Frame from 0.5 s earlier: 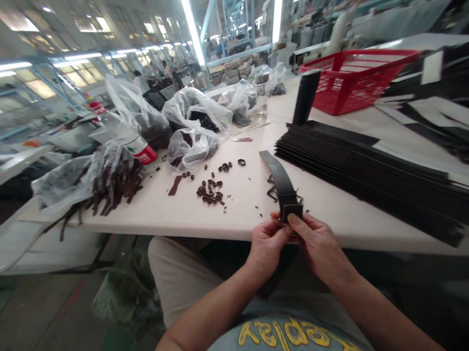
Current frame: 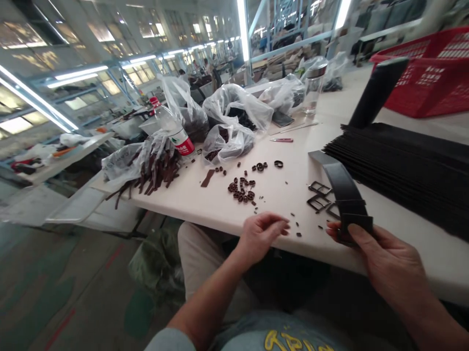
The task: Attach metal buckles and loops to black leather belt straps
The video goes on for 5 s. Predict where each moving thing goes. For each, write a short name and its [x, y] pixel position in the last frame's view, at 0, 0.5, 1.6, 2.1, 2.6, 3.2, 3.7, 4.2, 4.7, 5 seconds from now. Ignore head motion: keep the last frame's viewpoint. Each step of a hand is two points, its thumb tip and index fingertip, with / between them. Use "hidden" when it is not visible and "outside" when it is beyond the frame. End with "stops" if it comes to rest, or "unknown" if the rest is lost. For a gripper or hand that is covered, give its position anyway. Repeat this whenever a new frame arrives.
black leather belt strap with buckle: [347, 193] hidden [324, 195] [327, 199] [327, 199] [328, 200] [328, 201] [328, 200] [304, 194] [288, 180]
small black belt loop: [278, 164] [278, 164] [325, 211] [337, 214] [342, 219] [343, 225] [343, 226] [346, 217] [340, 222] [341, 222]
left hand: [288, 222]/[286, 222] [261, 172]/[262, 173] [322, 219]/[313, 219] [333, 220]/[322, 218] [338, 222]/[330, 213] [338, 231]/[337, 225] [334, 233]/[342, 229] [338, 218]/[327, 211] [336, 212]/[339, 211] [343, 219]/[344, 215]

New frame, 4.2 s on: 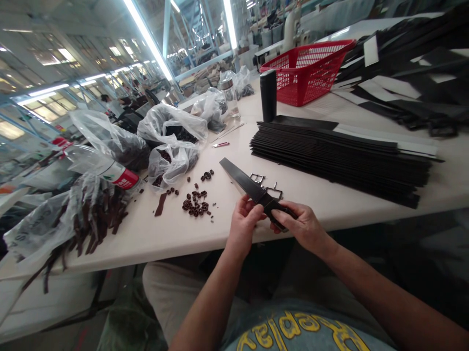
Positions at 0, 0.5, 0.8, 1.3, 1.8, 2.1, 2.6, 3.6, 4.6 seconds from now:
black leather belt strap with buckle: [254, 190] [236, 191] [221, 184] [249, 194] [230, 176] [254, 190] [250, 187] [236, 182] [245, 191]
left hand: [261, 203]/[258, 199] [257, 199]/[262, 196] [265, 202]/[267, 198] [270, 198]/[273, 196] [263, 197]/[269, 186] [263, 202]/[272, 189] [270, 205]/[268, 189] [251, 200]/[258, 191] [263, 203]/[269, 197]
right hand: [272, 210]/[270, 215] [265, 211]/[265, 214] [266, 211]/[265, 214] [266, 208]/[259, 205] [268, 209]/[266, 210] [269, 207]/[270, 211] [270, 206]/[271, 214] [258, 206]/[259, 209] [261, 210]/[260, 211]

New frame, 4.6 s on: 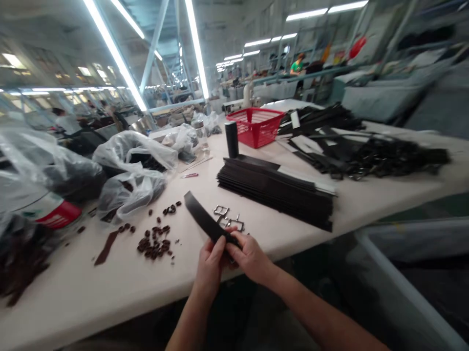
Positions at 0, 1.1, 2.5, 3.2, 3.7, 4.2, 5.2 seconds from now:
black leather strap: hidden [255, 163] [255, 163] [236, 161] [232, 158] [230, 154] [229, 165]
left hand: [224, 236]/[231, 229] [209, 254]/[207, 239] [220, 271]/[226, 261] [212, 242]/[219, 239] [209, 241]/[214, 237] unknown
right hand: [223, 244]/[222, 245] [291, 170]/[294, 168] [262, 171]/[267, 171] [230, 158]/[233, 154] [221, 158]/[224, 155] [217, 150]/[220, 150] [204, 166]/[208, 163]

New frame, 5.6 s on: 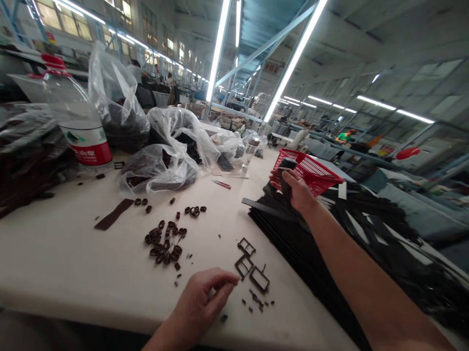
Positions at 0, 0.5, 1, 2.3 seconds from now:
black leather strap: [287, 185] [468, 206] outside outside
left hand: [231, 284]/[240, 286] [232, 290]/[237, 287] outside outside/[218, 330]
right hand: [282, 170]/[276, 171] outside outside outside

